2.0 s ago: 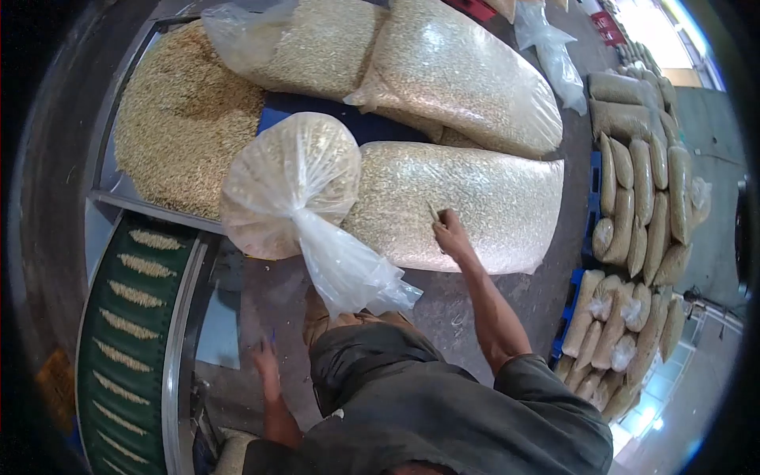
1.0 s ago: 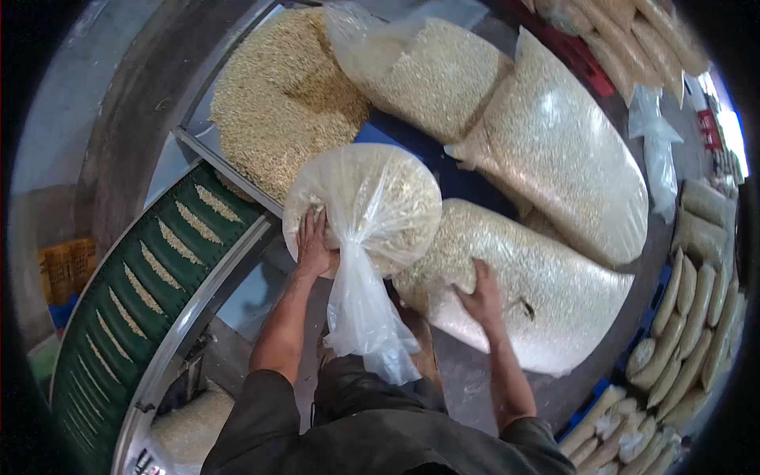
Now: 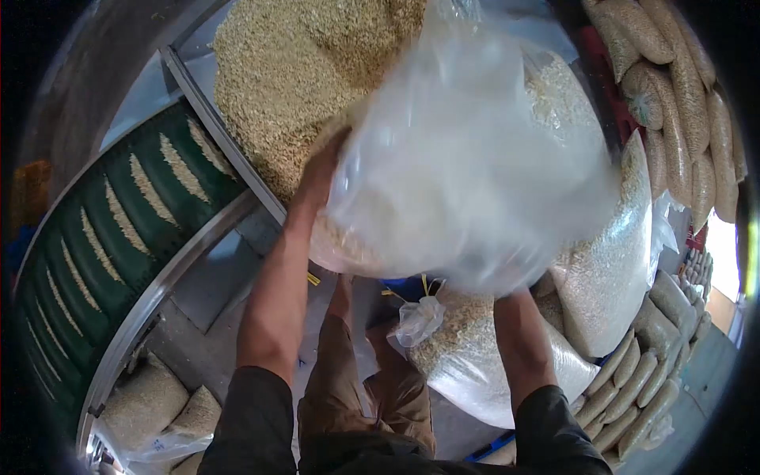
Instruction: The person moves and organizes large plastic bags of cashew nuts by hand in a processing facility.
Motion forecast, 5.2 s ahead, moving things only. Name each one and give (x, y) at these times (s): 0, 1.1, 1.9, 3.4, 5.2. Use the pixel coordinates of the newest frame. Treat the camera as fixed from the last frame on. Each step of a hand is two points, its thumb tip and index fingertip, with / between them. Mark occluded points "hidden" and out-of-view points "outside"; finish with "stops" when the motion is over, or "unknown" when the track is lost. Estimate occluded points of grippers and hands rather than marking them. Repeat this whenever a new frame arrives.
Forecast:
clear plastic cashew bag: (445, 172) (384, 161) (361, 128) (385, 177) (486, 100)
left hand: (363, 156)/(352, 130) (289, 198)/(299, 202) (302, 190)/(302, 205) (260, 229)/(274, 237) (387, 106)/(384, 109)
right hand: (453, 194)/(477, 164) (478, 190)/(482, 190) (427, 194)/(434, 201) (530, 302)/(514, 284) (557, 151)/(552, 143)

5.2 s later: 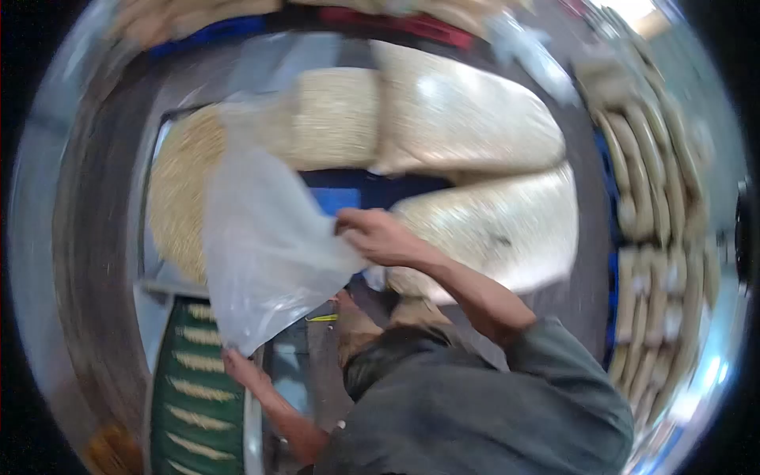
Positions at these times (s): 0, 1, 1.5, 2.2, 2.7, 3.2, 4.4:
clear plastic cashew bag: (267, 243) (555, 427) (601, 401) (601, 307) (601, 279) (609, 258) (596, 174)
left hand: (233, 344)/(236, 336) (580, 383)/(574, 377) (586, 422)/(590, 400) (613, 291)/(606, 278) (609, 266)/(601, 256) (612, 245)/(605, 237) (598, 180)/(592, 174)
right hand: (350, 231)/(340, 225) (555, 442)/(586, 405) (606, 413)/(600, 400) (596, 385)/(589, 388) (615, 354)/(609, 358) (637, 303)/(634, 305) (596, 190)/(594, 192)

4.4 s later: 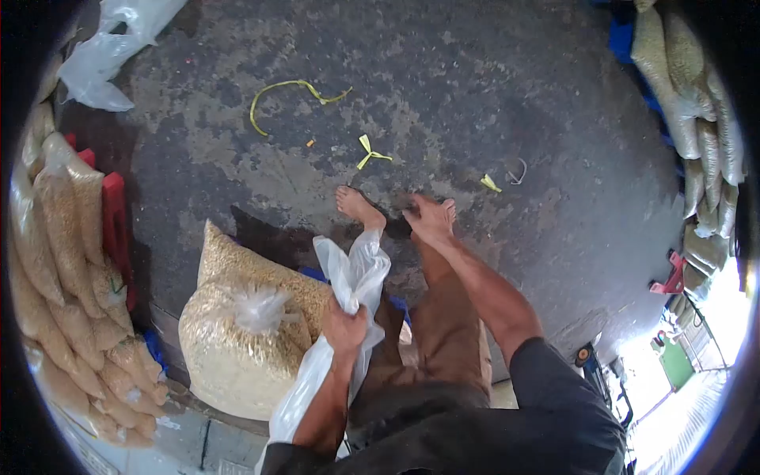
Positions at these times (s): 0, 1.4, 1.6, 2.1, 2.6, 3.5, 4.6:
clear plastic cashew bag: (342, 315) (320, 304) (307, 311) (355, 272) (335, 289) hidden hidden
knotted yellow plastic tie: (370, 153) (507, 187) (518, 172) (404, 147) (335, 123) hidden hidden
short yellow plastic tie: (490, 183) (512, 183) (528, 171) (404, 145) (341, 114) hidden hidden
white string: (519, 172) (519, 172) (521, 165) (403, 134) (346, 100) hidden hidden
left hand: (360, 308)/(342, 299) (355, 189)/(343, 191) (353, 196)/(342, 196) (371, 294)/(347, 279) (352, 301)/(333, 295) unknown
right hand: (407, 214)/(414, 198) (452, 200)/(449, 205) (456, 192)/(451, 196) (408, 147)/(411, 142) (343, 121)/(343, 116) unknown

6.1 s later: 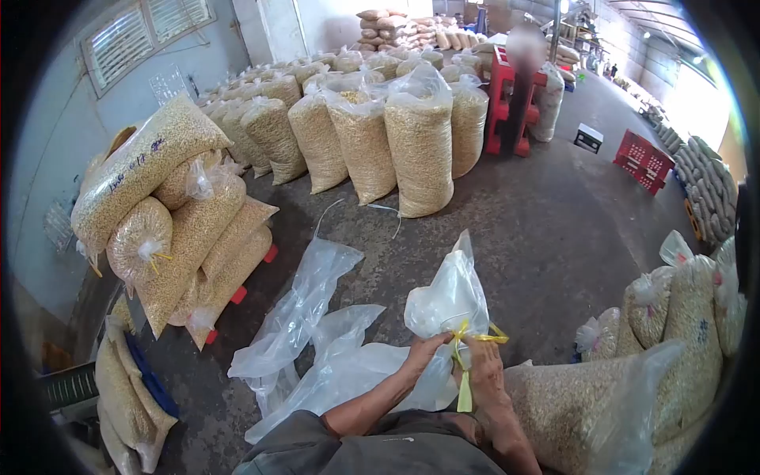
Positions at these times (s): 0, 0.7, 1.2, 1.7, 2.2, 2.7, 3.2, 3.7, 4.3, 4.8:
clear plastic cashew bag: (445, 321) (510, 167) (515, 115) (540, 103) (550, 92) (550, 81) (568, 78) (571, 77) (559, 64) (561, 63)
long yellow plastic strip: (489, 336) (551, 172) (552, 118) (565, 96) (566, 86) (562, 76) (579, 74) (576, 74) (557, 55) hidden
knotted yellow plastic tie: (463, 374) (536, 200) (537, 139) (553, 110) (561, 98) (558, 85) (571, 81) (567, 73) (552, 56) hidden
short yellow plastic tie: (464, 394) (537, 207) (539, 142) (553, 113) (563, 100) (559, 86) (571, 82) (568, 74) (552, 57) hidden
white string: (455, 325) (525, 163) (542, 126) (550, 104) (555, 92) (563, 83) (568, 77) hidden hidden hidden
left hand: (449, 332)/(450, 329) (525, 176)/(516, 179) (524, 118)/(528, 126) (549, 108)/(548, 113) (554, 99)/(555, 103) (553, 85)/(554, 90) (568, 82)/(569, 85) (565, 69)/(568, 71) (549, 51)/(546, 50) (562, 68)/(557, 68)
right hand: (458, 364)/(467, 336) (531, 185)/(529, 177) (535, 132)/(530, 124) (553, 108)/(555, 99) (562, 102)/(560, 91) (558, 88)/(559, 82) (570, 84)/(572, 77) (581, 88)/(583, 85) (573, 82)/(573, 81) (561, 59)/(560, 57)

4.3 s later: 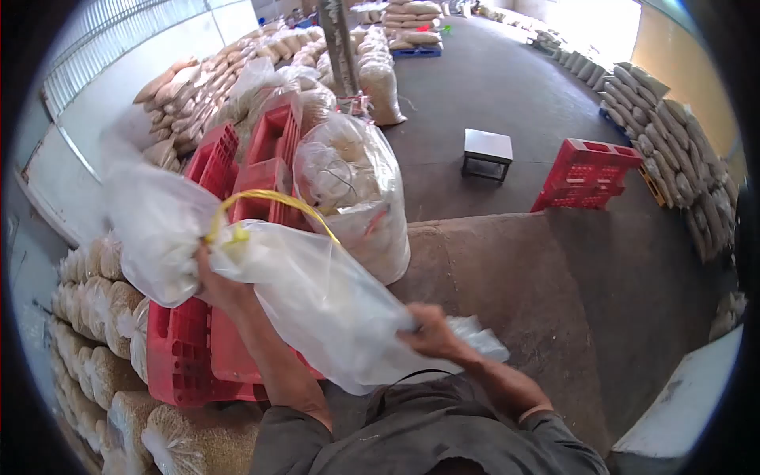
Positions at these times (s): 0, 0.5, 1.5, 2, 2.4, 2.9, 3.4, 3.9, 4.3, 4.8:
clear plastic cashew bag: (291, 279) (329, 184) (323, 134) (346, 131) (353, 138) (364, 134) (363, 136) (352, 134) (350, 147) (357, 144)
long yellow plastic strip: (271, 196) hidden hidden hidden hidden hidden hidden hidden hidden (345, 200)
left hand: (197, 248)/(191, 242) (331, 237)/(323, 212) (345, 153)/(333, 145) (360, 135)/(343, 137) (369, 148)/(354, 145) (380, 156)/(371, 159) (382, 156)/(371, 150) (379, 172)/(368, 159) (392, 190)/(389, 191) (408, 181)/(409, 179)
right hand: (397, 333)/(398, 319) (324, 157)/(317, 144) (390, 165)/(381, 160) (391, 168)/(383, 168) (403, 164)/(398, 160) (403, 157)/(404, 153) (389, 167)/(380, 164) (397, 162)/(396, 156) (381, 158)/(384, 158) (385, 168)/(379, 164)

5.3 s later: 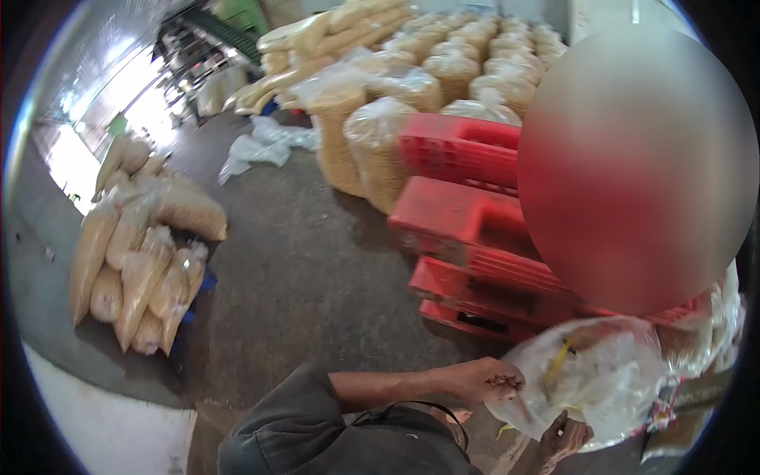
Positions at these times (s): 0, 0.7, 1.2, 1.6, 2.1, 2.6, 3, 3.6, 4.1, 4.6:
left hand: (511, 396)/(519, 391) (240, 303)/(246, 305) (257, 348)/(261, 351) (249, 314)/(245, 317) (208, 218)/(211, 220) (212, 214)/(214, 217) (202, 193)/(204, 194) (192, 167)/(193, 170) (189, 168)/(189, 170) (179, 160)/(179, 161)
right hand: (570, 411)/(563, 426) (363, 335)/(376, 332) (293, 246)/(303, 246) (269, 211)/(277, 212) (278, 196)/(284, 200) (240, 153)/(243, 155) (235, 148)/(238, 149) (236, 142)/(240, 144) (214, 133)/(217, 134) (207, 144)/(209, 146)

